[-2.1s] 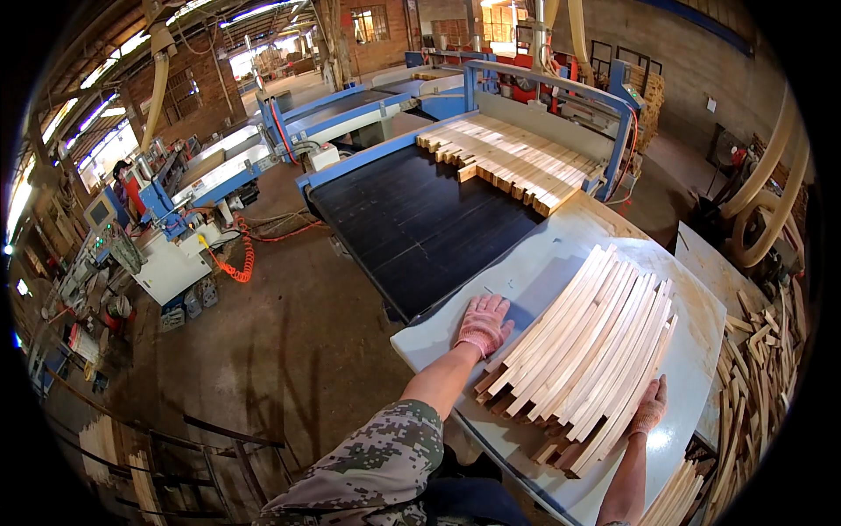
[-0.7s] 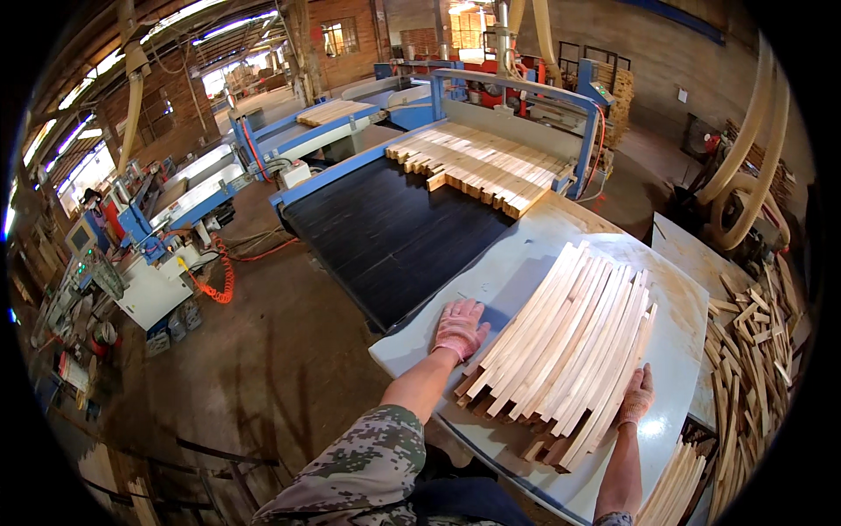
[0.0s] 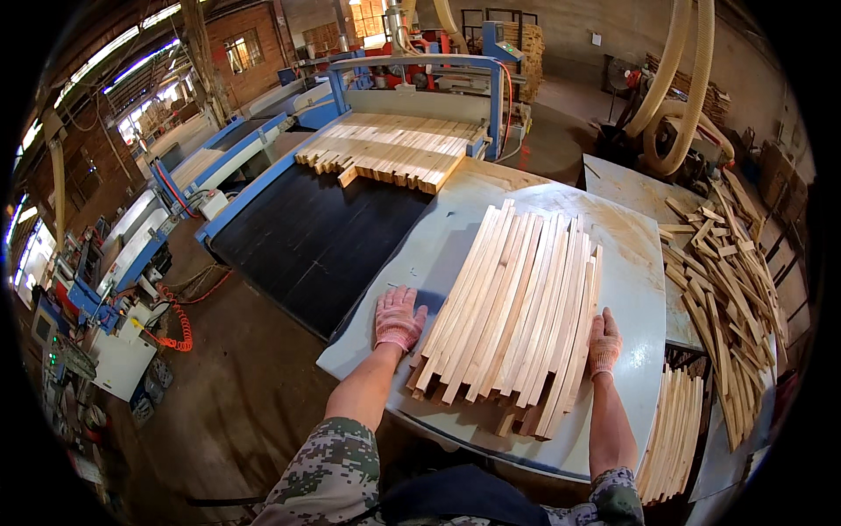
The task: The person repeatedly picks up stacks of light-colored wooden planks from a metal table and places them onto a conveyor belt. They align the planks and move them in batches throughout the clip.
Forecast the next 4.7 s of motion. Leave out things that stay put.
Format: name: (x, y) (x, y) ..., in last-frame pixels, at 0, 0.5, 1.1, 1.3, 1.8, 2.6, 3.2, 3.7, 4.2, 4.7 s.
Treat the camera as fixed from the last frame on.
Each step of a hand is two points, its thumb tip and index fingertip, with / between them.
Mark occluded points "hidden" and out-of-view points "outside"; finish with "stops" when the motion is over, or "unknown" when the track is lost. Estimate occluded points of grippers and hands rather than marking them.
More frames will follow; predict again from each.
bundle of pale wooden planks: (506, 305) (506, 305) (506, 305) (506, 305) (506, 305) (506, 305) (506, 305) (506, 305) (506, 305) (527, 308)
left hand: (425, 308)/(412, 288) (426, 308)/(413, 288) (426, 308)/(414, 288) (423, 309)/(410, 290) (424, 305)/(416, 297) (407, 296)/(400, 282) (399, 299)/(392, 281) (408, 304)/(400, 285) (433, 287)/(430, 282) (487, 302)/(468, 278)
right hand: (601, 318)/(609, 311) (602, 317)/(609, 311) (603, 319)/(609, 311) (600, 319)/(606, 311) (596, 319)/(603, 313) (592, 312)/(598, 306) (592, 314)/(600, 306) (594, 316)/(602, 309) (598, 312)/(604, 308) (585, 307)/(591, 331)

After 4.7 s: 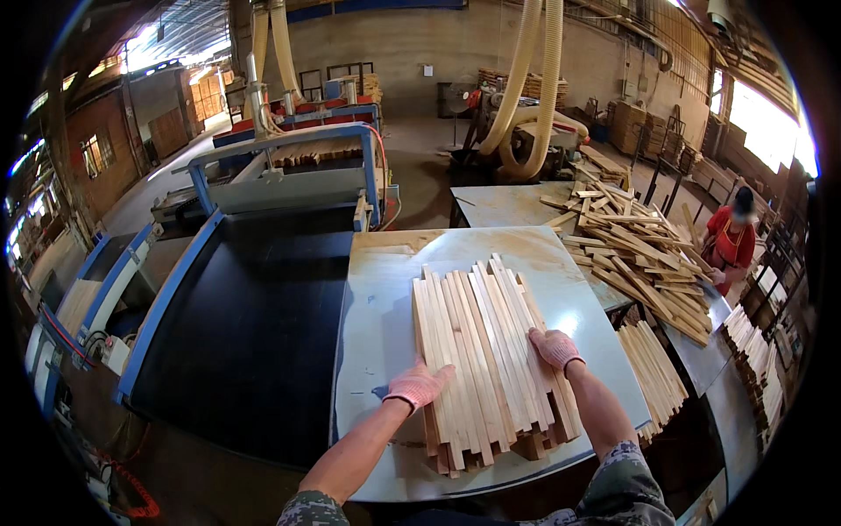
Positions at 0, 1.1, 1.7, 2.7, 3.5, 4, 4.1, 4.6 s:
bundle of pale wooden planks: (482, 355) (411, 358) (242, 372) (171, 342) stops
bundle of pale wooden planks: hidden (505, 337) (505, 337) (505, 337) (428, 367) (251, 365) (232, 361) (243, 374)
left hand: (451, 368)/(414, 354) (380, 381)/(361, 348) (223, 374)/(215, 362) (274, 410)/(275, 397) (383, 433)/(362, 398) (228, 414)/(208, 387) (211, 407)/(192, 383) (243, 428)/(260, 420)
right hand: (533, 330)/(544, 344) (471, 348)/(497, 356) (272, 379)/(286, 387) (352, 320)/(362, 311) (498, 360)/(512, 372) (299, 369)/(321, 382) (278, 366)/(300, 376) (275, 472)/(276, 470)

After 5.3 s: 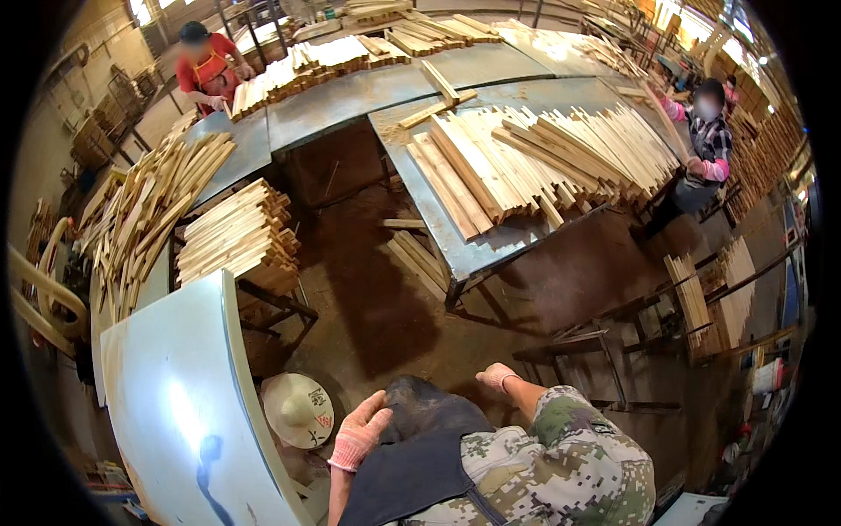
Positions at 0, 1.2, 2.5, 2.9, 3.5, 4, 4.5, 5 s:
small bundle of wooden planks: hidden (304, 60) (304, 60) (304, 60) (304, 60) (313, 82) (263, 106) (216, 202)
left hand: (389, 412)/(381, 395) (327, 224)/(328, 233) (298, 121)/(299, 132) (299, 93)/(289, 99) (300, 75)/(289, 81) (309, 83)/(305, 95) (280, 104)/(268, 120) (236, 182)/(231, 206)
right hand: (476, 377)/(486, 379) (410, 257)/(413, 267) (334, 111)/(340, 118) (318, 77)/(329, 74) (307, 66)/(320, 67) (319, 81)/(326, 83) (282, 98)/(281, 99) (230, 175)/(225, 177)

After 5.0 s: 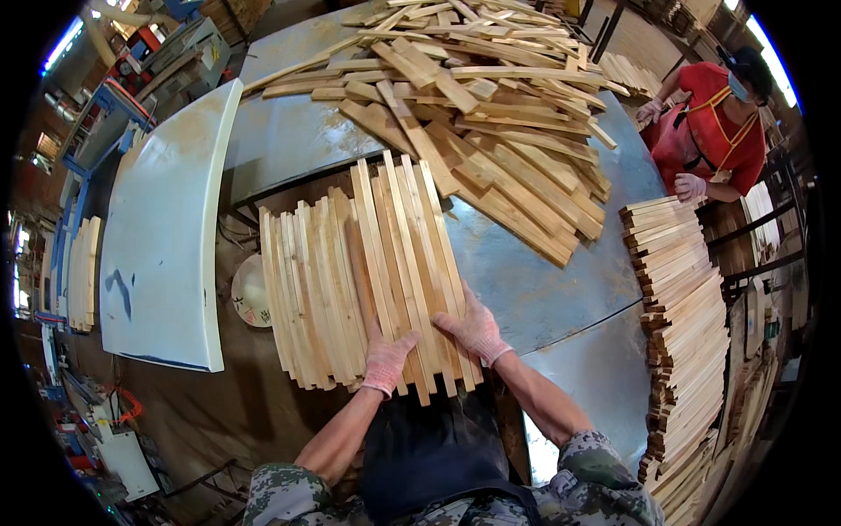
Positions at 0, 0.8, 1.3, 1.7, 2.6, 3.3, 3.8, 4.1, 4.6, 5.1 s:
small bundle of wooden planks: (411, 274) (389, 274) (386, 275) (394, 274) (408, 275) stops
single tan wooden plank: hidden hidden hidden (304, 282) (338, 229) (345, 218) (359, 208) stops
wide bundle of knotty wooden planks: (690, 348) (690, 348) (690, 348) (690, 348) (690, 348) (690, 348) (690, 348) (690, 348) (690, 348) (680, 393)
left hand: (419, 333)/(391, 310) (374, 298)/(346, 290) (370, 293)/(347, 288) (312, 307)/(298, 302) (317, 241)/(318, 233) (304, 231)/(302, 210) (496, 353)/(501, 341) (548, 407)/(547, 394) (623, 409)/(625, 387) (649, 396)/(648, 373)
right hand: (438, 318)/(469, 280) (423, 293)/(444, 276) (416, 308)/(435, 287) (442, 336)/(459, 314) (484, 418)/(497, 406) (480, 416)/(492, 406) (521, 429)/(526, 424) (595, 433)/(599, 431) (654, 468)/(659, 481) (658, 460)/(662, 473)

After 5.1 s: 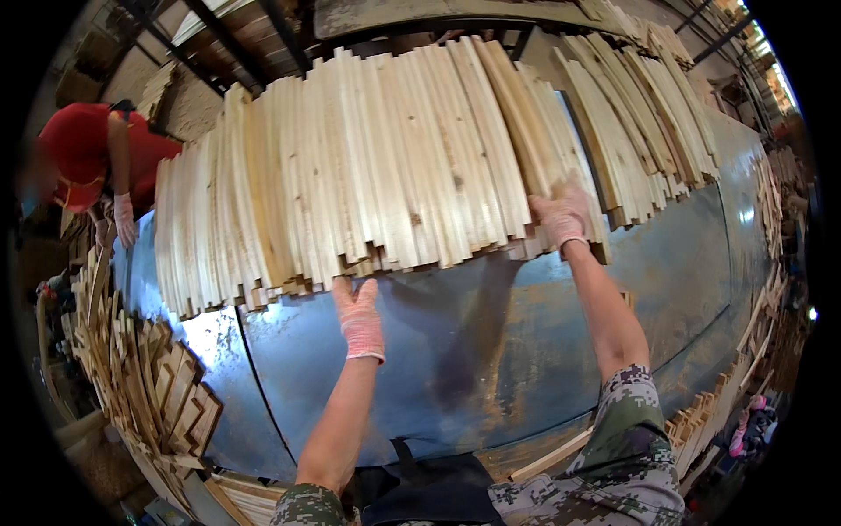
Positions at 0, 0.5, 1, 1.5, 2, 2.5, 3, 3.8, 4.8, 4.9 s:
wide bundle of knotty wooden planks: (414, 155) (419, 159) (412, 162) (405, 164) (438, 277) (444, 294) (432, 369) outside outside outside
left hand: (369, 283)/(340, 275) (345, 294)/(325, 295) (350, 286)/(338, 292) (346, 296)/(334, 283) (347, 378)/(343, 371) (368, 318)/(366, 307) (350, 418)/(342, 388) outside outside outside
right hand: (535, 197)/(570, 174) (524, 209)/(540, 190) (517, 189)/(535, 196) (507, 168)/(529, 172) (543, 294)/(546, 289) (541, 288)/(535, 290) (571, 358)/(560, 337) outside outside outside

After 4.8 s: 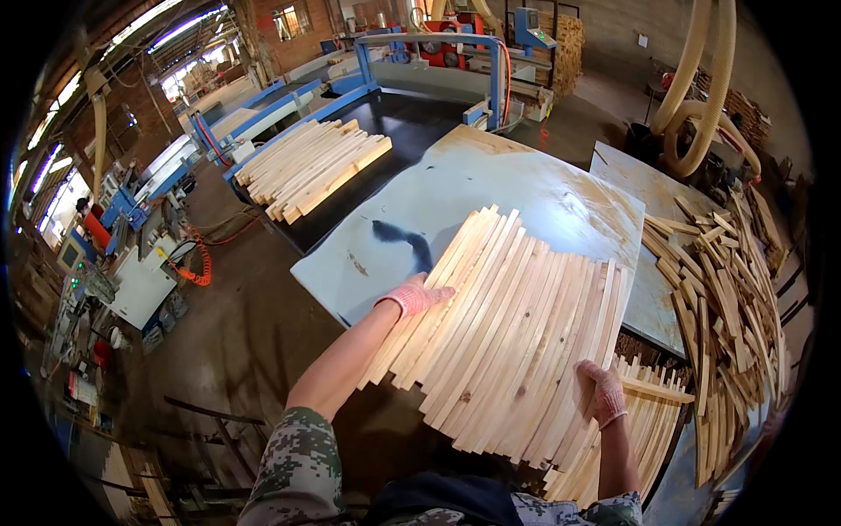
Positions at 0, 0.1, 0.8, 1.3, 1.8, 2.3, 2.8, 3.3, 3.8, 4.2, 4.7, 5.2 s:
wide bundle of knotty wooden planks: (506, 335) (495, 319) (391, 218) (396, 218) (406, 232) (389, 219) (409, 224) (405, 230) (400, 237) stops
left hand: (451, 294)/(430, 282) (444, 276)/(419, 264) (367, 198)/(355, 182) (377, 205)/(368, 200) (390, 215)/(383, 208) (312, 201)/(329, 201) (251, 153)/(241, 141) (252, 157)/(246, 145) (251, 158)/(253, 154) (262, 211)/(276, 222) (271, 270)/(281, 284) (304, 355)/(318, 362)
right hand: (585, 365)/(593, 351) (573, 349)/(582, 337) (445, 233)/(461, 234) (434, 230)/(460, 246) (443, 249)/(467, 257) (372, 213)/(401, 193) (375, 213)/(400, 194) (379, 211)/(400, 193) (374, 219)/(390, 206) (372, 215)/(388, 203) (275, 264)/(292, 260) (301, 437)/(303, 439)

